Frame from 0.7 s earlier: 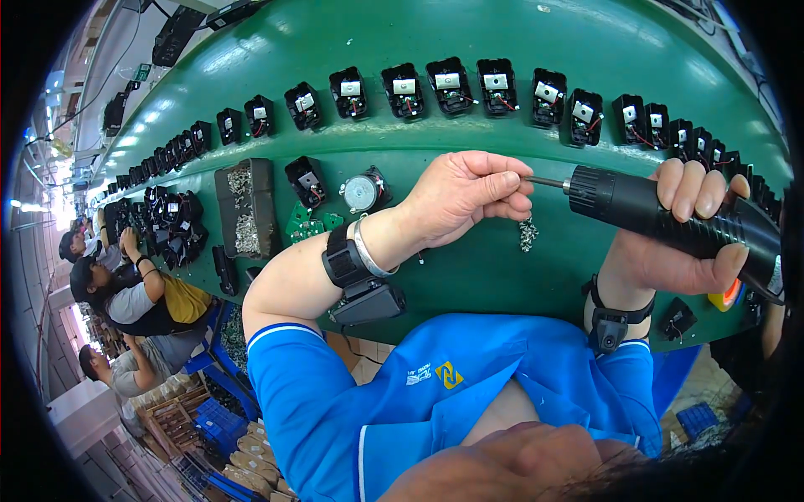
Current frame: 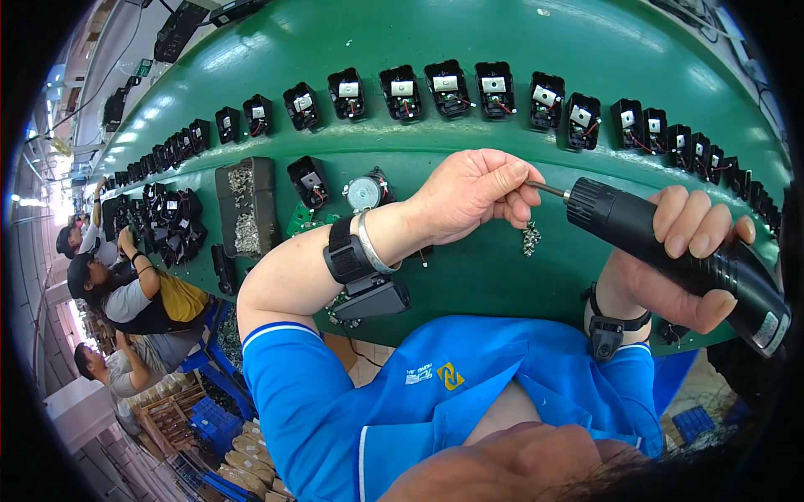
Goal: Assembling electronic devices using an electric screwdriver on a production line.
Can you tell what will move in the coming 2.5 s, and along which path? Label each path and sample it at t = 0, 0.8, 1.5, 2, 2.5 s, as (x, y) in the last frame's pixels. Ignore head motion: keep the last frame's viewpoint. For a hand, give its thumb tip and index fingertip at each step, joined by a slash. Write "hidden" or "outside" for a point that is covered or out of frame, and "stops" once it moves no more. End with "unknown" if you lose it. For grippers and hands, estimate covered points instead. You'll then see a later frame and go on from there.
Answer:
black electric screwdriver: (672, 246) (653, 183) (632, 140) (642, 139) (599, 79)
left hand: (520, 163)/(538, 183) (507, 136)/(524, 172) (498, 145)/(505, 138) (496, 144)/(504, 141) (472, 121)/(458, 53)
right hand: (723, 327)/(753, 214) (731, 240)/(731, 135) (723, 184)/(698, 86) (733, 176)/(704, 78) (684, 102)/(660, 19)

